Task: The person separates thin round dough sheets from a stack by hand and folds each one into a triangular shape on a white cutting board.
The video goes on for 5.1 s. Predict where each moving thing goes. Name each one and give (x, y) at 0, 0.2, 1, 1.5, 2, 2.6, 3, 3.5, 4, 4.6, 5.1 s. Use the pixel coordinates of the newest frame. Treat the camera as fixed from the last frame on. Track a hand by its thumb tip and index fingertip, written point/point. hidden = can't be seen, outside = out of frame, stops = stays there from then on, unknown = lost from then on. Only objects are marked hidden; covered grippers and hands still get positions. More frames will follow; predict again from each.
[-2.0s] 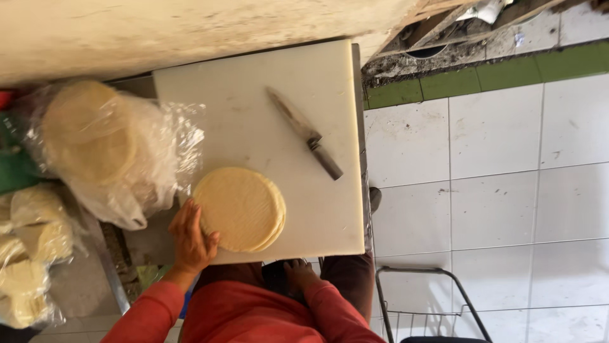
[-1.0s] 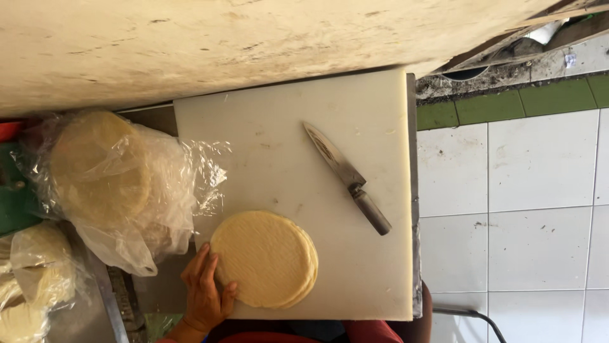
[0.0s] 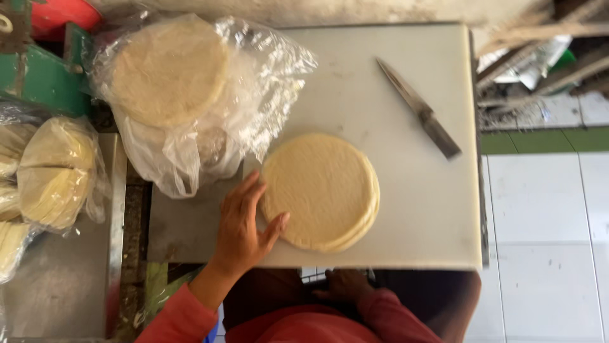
stack of round dough sheets: (319, 192) (319, 192) (308, 197) (272, 161) (336, 226) (321, 195) (448, 281) (418, 280) (405, 281) (415, 284) (343, 220)
stack of round dough sheets: hidden hidden hidden (315, 216) (315, 216) (322, 194) (325, 184) (327, 179) (389, 176) (342, 216) hidden
left hand: (286, 217)/(263, 185) (295, 236)/(267, 196) (329, 244)/(320, 235) (232, 166)/(245, 166) (239, 219)/(289, 207) (281, 193)/(267, 160) (294, 180)/(269, 147) (304, 180)/(270, 126) (333, 229)/(333, 212) (287, 251)/(289, 226) (296, 238)/(284, 212)
right hand: (316, 295)/(326, 270) (320, 289)/(331, 266) (331, 273)/(335, 252) (327, 321)/(320, 293) (367, 247)/(360, 215) (344, 181)/(357, 171) (478, 268)/(471, 253) (440, 265)/(436, 255) (424, 267)/(421, 257) (465, 289)/(465, 260) (358, 187)/(376, 167)

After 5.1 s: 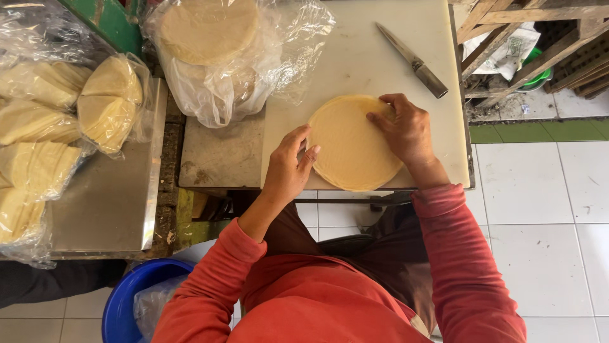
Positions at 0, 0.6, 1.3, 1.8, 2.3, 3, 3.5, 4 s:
stack of round dough sheets: (355, 143) (357, 138) (363, 142) (359, 146) (363, 125) (347, 120) (355, 107) (349, 108)
left hand: (318, 145)/(309, 126) (336, 136)/(320, 89) (351, 130)/(354, 123) (352, 119)/(355, 96) (357, 125)/(357, 79) (342, 114)/(340, 79) (348, 117)/(349, 72) (344, 120)/(343, 73)
right hand: (370, 112)/(384, 96) (370, 112)/(383, 105) (377, 109)/(372, 91) (367, 121)/(362, 97) (370, 103)/(381, 77) (370, 97)/(377, 63) (358, 100)/(369, 69) (360, 95)/(367, 63)

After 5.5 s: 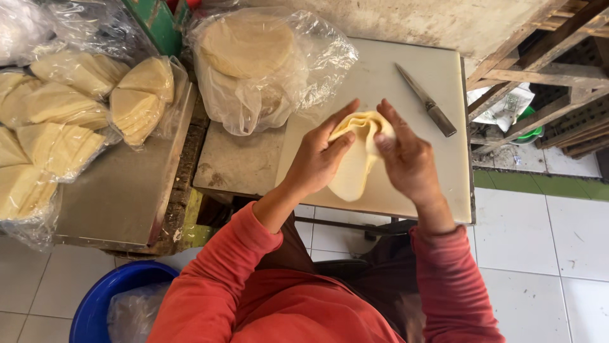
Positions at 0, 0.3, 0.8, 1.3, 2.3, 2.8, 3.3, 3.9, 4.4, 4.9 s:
stack of round dough sheets: (358, 152) (358, 154) (365, 163) (361, 145) (376, 158) (372, 163) (356, 158) (361, 152) (364, 163) (366, 152)
left hand: (354, 136)/(358, 104) (349, 132)/(356, 107) (361, 143)/(360, 123) (364, 156)/(364, 114) (366, 163)/(375, 120) (359, 165)/(367, 129) (360, 145)/(357, 111) (359, 166)/(360, 131) (355, 152)/(359, 136) (359, 167)/(363, 127)
right hand: (370, 144)/(384, 109) (368, 175)/(385, 117) (382, 143)/(385, 117) (385, 133)/(399, 102) (384, 142)/(397, 116) (386, 130)/(383, 110) (373, 144)/(381, 120) (376, 139)/(387, 110) (384, 146)/(384, 124) (377, 149)/(388, 118)

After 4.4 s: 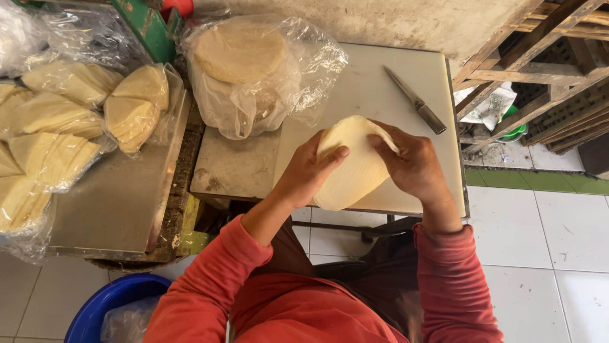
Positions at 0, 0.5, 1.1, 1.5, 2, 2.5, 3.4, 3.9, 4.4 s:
stack of round dough sheets: (354, 162) (355, 151) (361, 159) (364, 159) (358, 157) (344, 153) (354, 160) (346, 149) (344, 157)
left hand: (345, 151)/(348, 136) (349, 165)/(351, 127) (343, 157)/(346, 142) (355, 166)/(360, 132) (351, 164)/(354, 134) (346, 140)/(351, 116) (328, 144)/(337, 136) (326, 133)/(330, 118) (324, 128)/(329, 127)
right hand: (372, 145)/(372, 124) (365, 147)/(374, 117) (385, 139)/(379, 127) (367, 146)/(376, 118) (369, 128)/(375, 103) (367, 147)/(370, 116) (379, 134)/(374, 124) stops

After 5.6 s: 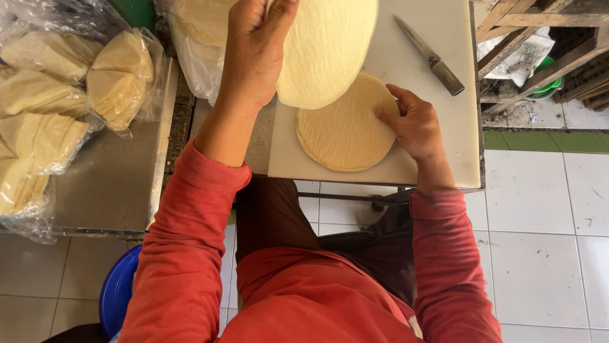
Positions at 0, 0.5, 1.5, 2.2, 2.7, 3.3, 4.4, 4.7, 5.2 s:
stack of round dough sheets: (322, 40) (317, 28) (291, 34) (310, 54) (374, 135) (370, 139) (367, 149) (370, 149) (373, 138)
stack of round dough sheets: (346, 124) (364, 130) (377, 119) (391, 114) stops
left hand: outside/(288, 21) outside outside/(246, 7) (315, 43)/(324, 24) (346, 162)/(342, 144) (327, 142)/(320, 114) (337, 183)/(341, 178) (336, 181)/(339, 175) (355, 145)/(356, 136)
right hand: (378, 111)/(387, 90) (397, 112)/(390, 102) (369, 145)/(370, 133) (438, 127)/(411, 112) (409, 134)/(397, 118) (407, 126)/(397, 108) (349, 183)/(355, 175) (373, 161)/(379, 162) (368, 151)/(378, 141)

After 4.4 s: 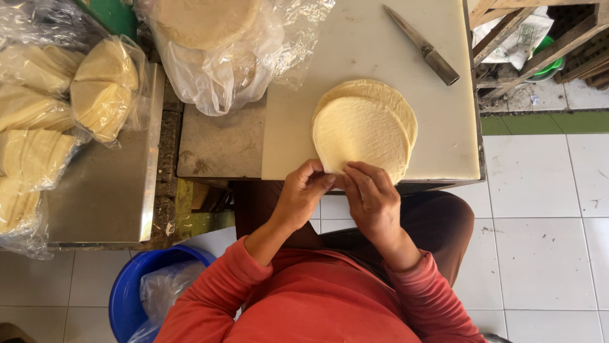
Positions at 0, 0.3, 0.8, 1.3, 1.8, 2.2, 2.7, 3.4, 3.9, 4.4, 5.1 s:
stack of round dough sheets: (362, 139) (365, 139) (367, 127) (384, 118) (405, 132) (515, 175) (507, 185) (339, 133) (321, 147) (270, 132) (278, 119)
stack of round dough sheets: (371, 95) (371, 95) (371, 95) (371, 95) (371, 95) (372, 121) (371, 117) (267, 127) stops
single thin round dough sheet: hidden hidden hidden hidden hidden hidden hidden hidden (345, 140) (400, 108) (410, 108)
left hand: (332, 176)/(336, 170) (332, 173)/(334, 168) (349, 136)/(350, 126) (364, 157)/(382, 117) (343, 175)/(344, 158) (352, 108)/(330, 78) (346, 88)/(335, 71) (351, 176)/(350, 126) (269, 140)/(296, 126) (227, 118)/(247, 104) (238, 106)/(261, 94)
right hand: (344, 175)/(349, 167) (369, 152)/(374, 152) (363, 141)/(373, 131) (392, 137)/(400, 113) (447, 134)/(424, 109) (542, 186)/(523, 151) (536, 203)/(520, 167) (354, 156)/(351, 133) (366, 113)/(371, 110) (433, 88)/(437, 98) (450, 86)/(474, 80)

